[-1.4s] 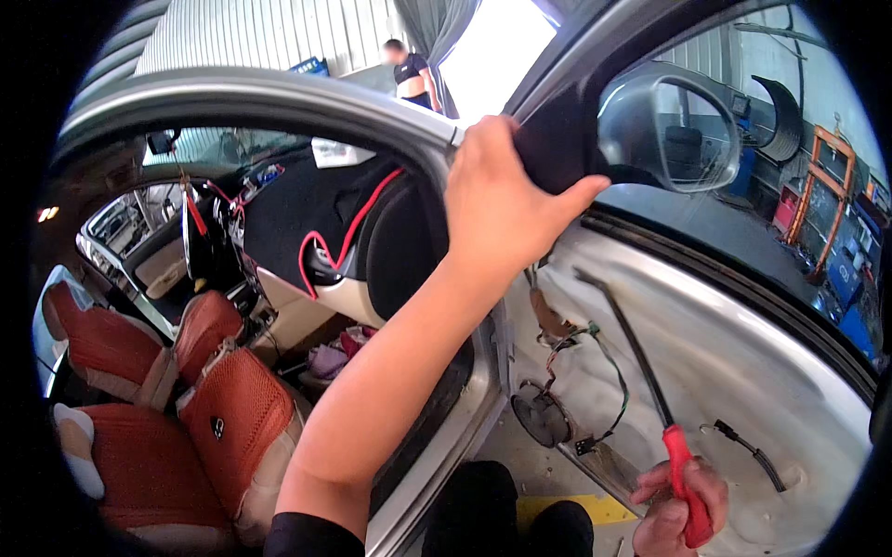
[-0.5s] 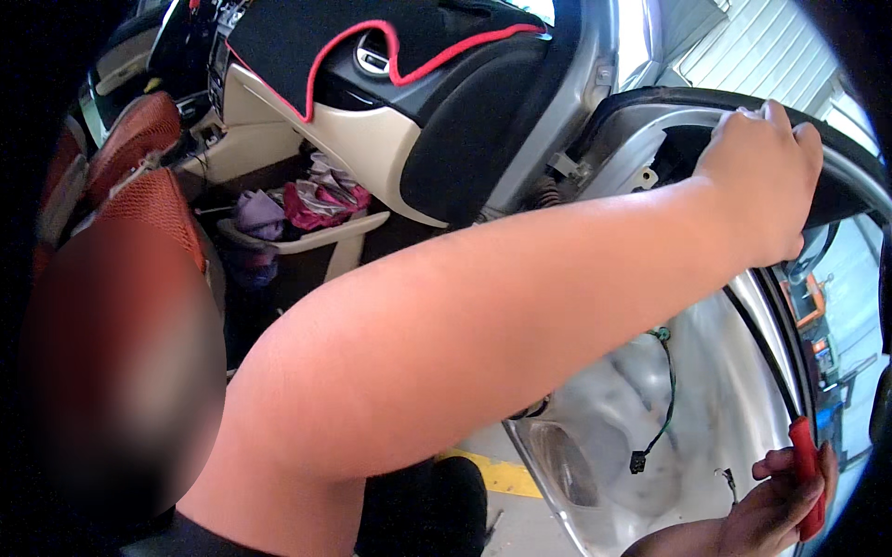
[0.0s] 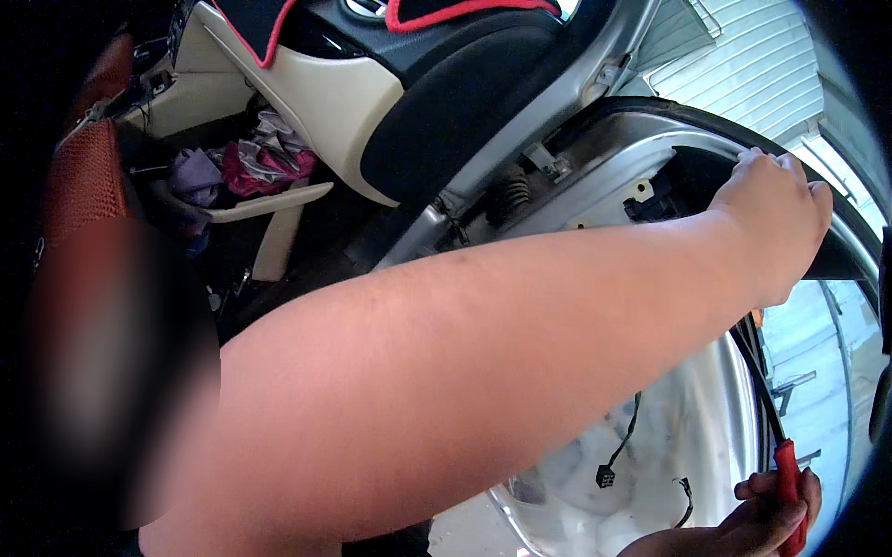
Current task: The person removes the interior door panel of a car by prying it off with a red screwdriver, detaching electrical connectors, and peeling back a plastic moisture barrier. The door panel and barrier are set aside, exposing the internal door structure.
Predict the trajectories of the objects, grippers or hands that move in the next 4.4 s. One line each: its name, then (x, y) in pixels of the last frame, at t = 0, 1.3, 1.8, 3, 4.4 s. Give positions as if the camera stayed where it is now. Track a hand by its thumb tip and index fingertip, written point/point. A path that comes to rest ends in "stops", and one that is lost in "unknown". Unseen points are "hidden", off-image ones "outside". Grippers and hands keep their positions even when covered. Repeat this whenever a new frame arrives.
red-handled pry screwdriver: (778, 429) (677, 436) (688, 427) (702, 414) (530, 391)
black triangular tweeter trim cover: (815, 244) (815, 237) (784, 237) (762, 242) (725, 219)
left hand: (778, 269)/(787, 201) (776, 262)/(792, 190) (766, 270)/(784, 181) (787, 276)/(791, 207) (789, 262)/(796, 206)
right hand: (804, 509)/(810, 463) (665, 523)/(688, 485) (666, 507)/(702, 482) (699, 508)/(734, 464) (482, 468)/(488, 450)

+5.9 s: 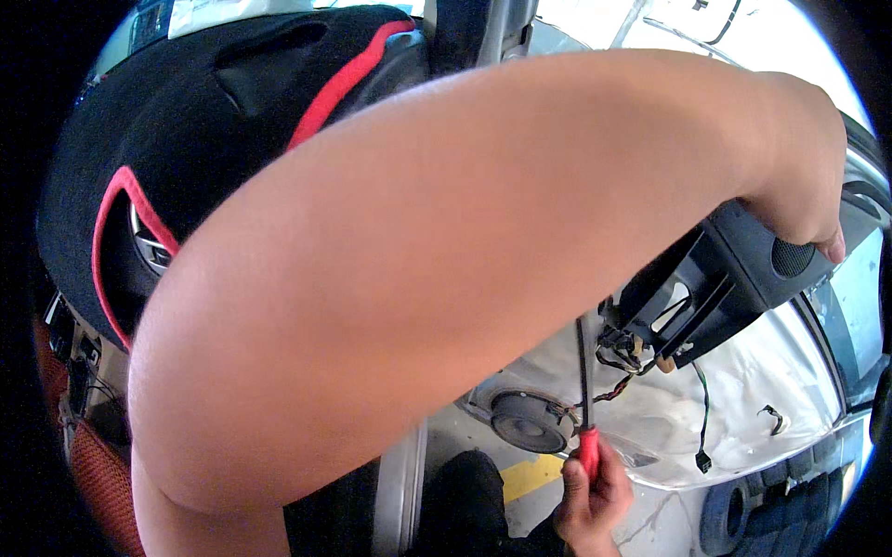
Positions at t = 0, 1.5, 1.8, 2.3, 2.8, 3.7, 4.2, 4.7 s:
red-handled pry screwdriver: (587, 397) (550, 517) (576, 503) hidden hidden (638, 462) (700, 445) (738, 447)
black triangular tweeter trim cover: (739, 278) (500, 517) (523, 516) (515, 529) (522, 544) (578, 488) (596, 453) (595, 447)
green door wiring harness with connectors: (701, 379) (701, 379) (701, 379) (701, 379) (701, 379) (678, 347) (659, 350) (655, 346)
left hand: (816, 251)/(790, 186) (482, 549)/(489, 545) (477, 542)/(494, 538) outside (453, 534)/(437, 498) (560, 539)/(553, 488) (592, 500)/(584, 450) (592, 493)/(582, 449)
right hand: (567, 464)/(587, 437) (560, 534)/(564, 523) (600, 534)/(608, 520) (591, 515)/(595, 508) (565, 533)/(568, 523) (669, 381)/(680, 355) (673, 350)/(668, 334) (684, 354)/(658, 335)

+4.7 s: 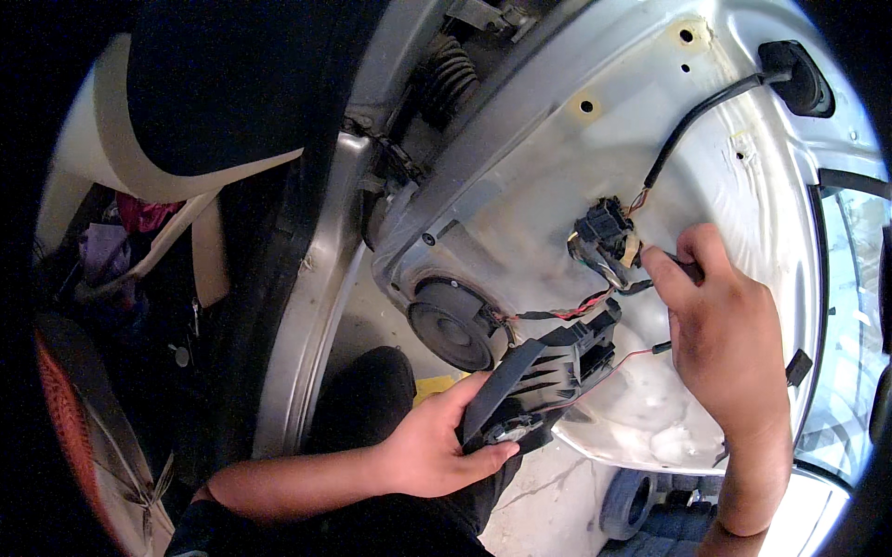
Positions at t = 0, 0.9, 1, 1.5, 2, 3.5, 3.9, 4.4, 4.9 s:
red-handled pry screwdriver: (722, 457) (532, 498) (494, 502) (449, 473) (583, 311) (598, 234) (590, 247) (591, 265) (589, 261)
black triangular tweeter trim cover: (537, 387) (452, 361) (451, 357) (526, 417) stops
green door wiring harness with connectors: (655, 276) (685, 297) (685, 297) (685, 297) (677, 277) (609, 278) stops
left hand: (516, 449)/(518, 384) (421, 411)/(402, 341) (414, 405)/(392, 336) (446, 486)/(452, 440) (560, 337)/(548, 305) (618, 262)/(596, 264) (608, 274)/(587, 276) (605, 290)/(582, 293) (600, 282)/(576, 290)
right hand: (687, 304)/(663, 263) (542, 475)/(550, 471) (497, 481)/(506, 472) (470, 465)/(490, 445) (621, 344)/(616, 317) (629, 280)/(625, 239) (627, 284)/(620, 250) (631, 291)/(627, 263) (624, 281)/(625, 255)

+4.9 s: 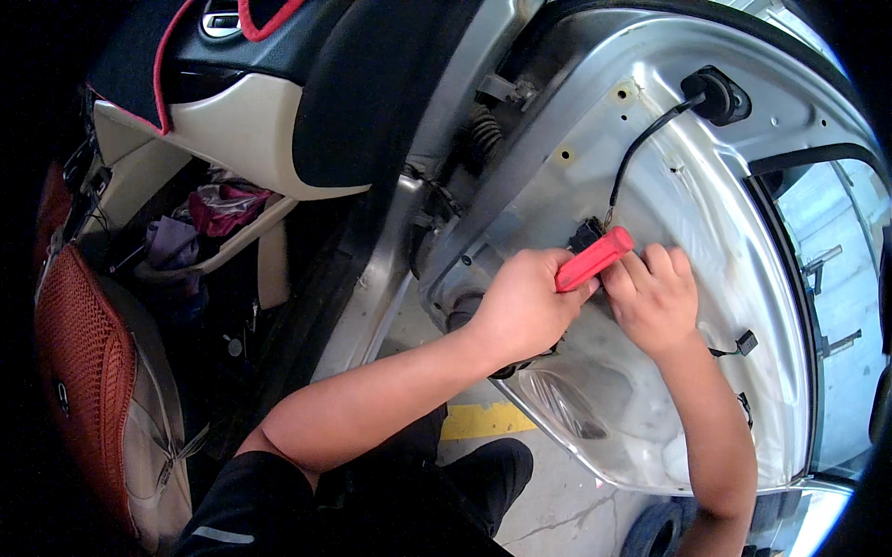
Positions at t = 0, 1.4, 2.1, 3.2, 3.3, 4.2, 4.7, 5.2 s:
red-handled pry screwdriver: (583, 267) (243, 353) (217, 257) (540, 526) (539, 530) (512, 549) (502, 533) (507, 525)
black triangular tweeter trim cover: (509, 362) (294, 401) (245, 292) hidden hidden hidden hidden hidden
green door wiring harness with connectors: (605, 290) (656, 298) stops
left hand: (591, 282)/(575, 291) (267, 333)/(272, 318) (239, 260)/(231, 232) (649, 456)/(680, 423) (694, 441)/(729, 419) (798, 348)/(817, 339) unknown
right hand: (613, 284)/(610, 262) (496, 470)/(501, 462) (475, 478)/(485, 469) (522, 525)/(524, 521) (523, 531)/(524, 528) (495, 552)/(491, 552) (486, 543)/(487, 540) (491, 532)/(499, 530)

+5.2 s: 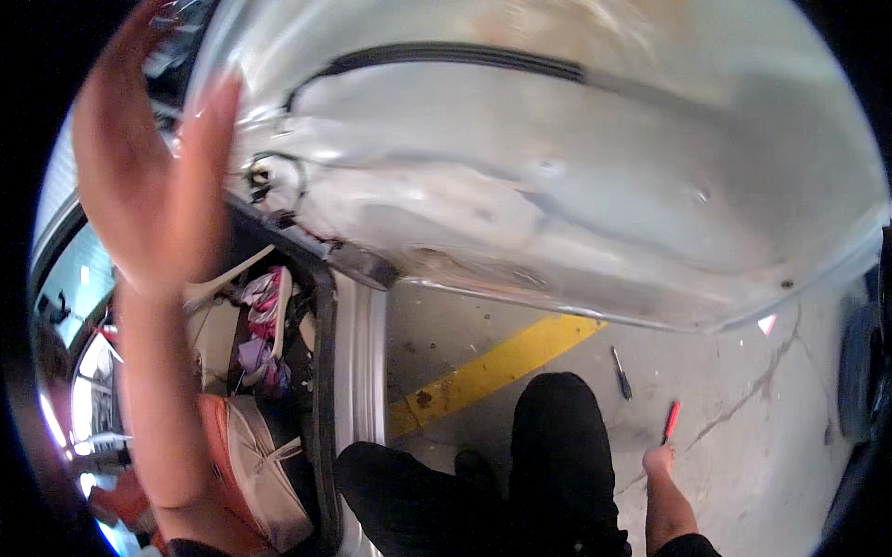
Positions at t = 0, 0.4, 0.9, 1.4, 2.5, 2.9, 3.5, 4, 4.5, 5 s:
left hand: (216, 150)/(178, 47) (424, 397)/(411, 371) (499, 437)/(491, 410) (492, 452)/(487, 420) (493, 417)/(488, 397) (488, 423)/(484, 397) (510, 411)/(505, 388) (499, 398)/(495, 379) (499, 402)/(497, 383) (494, 405)/(490, 387)
right hand: (653, 451)/(666, 444) (602, 391)/(607, 379) (580, 392)/(581, 377) (579, 394)/(581, 375) unknown

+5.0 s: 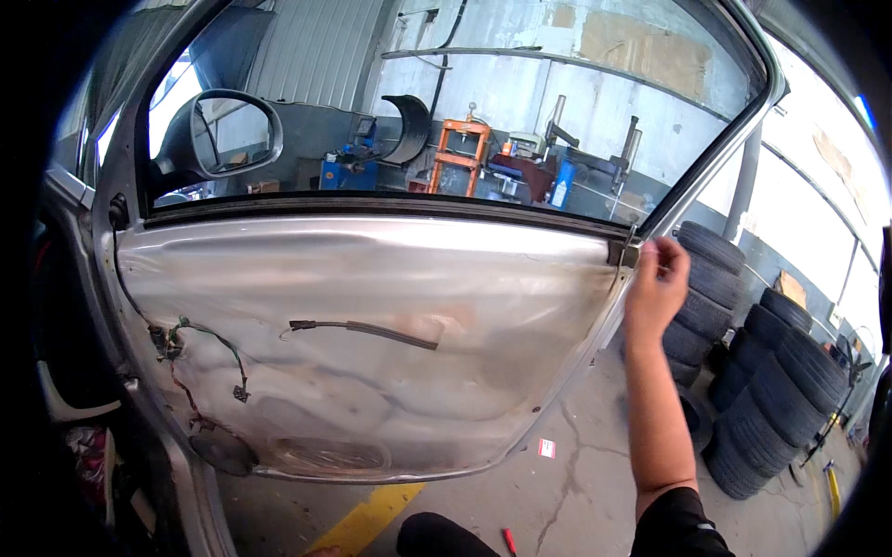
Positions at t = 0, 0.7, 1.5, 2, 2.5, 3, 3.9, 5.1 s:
translucent plastic moisture barrier: (362, 348) (362, 348) (362, 348) (374, 350) (364, 355) (352, 360) (354, 377) (342, 397)
left hand: outside outside outside outside outside/(392, 547) (404, 497)/(420, 456) (535, 327)/(526, 334) (509, 428)/(506, 417)
right hand: (646, 244)/(654, 242) (644, 247)/(642, 245) (624, 276)/(628, 281) (624, 295)/(624, 288) (631, 304)/(622, 294) (591, 276)/(606, 269) (551, 325)/(572, 324) (417, 390)/(429, 335)

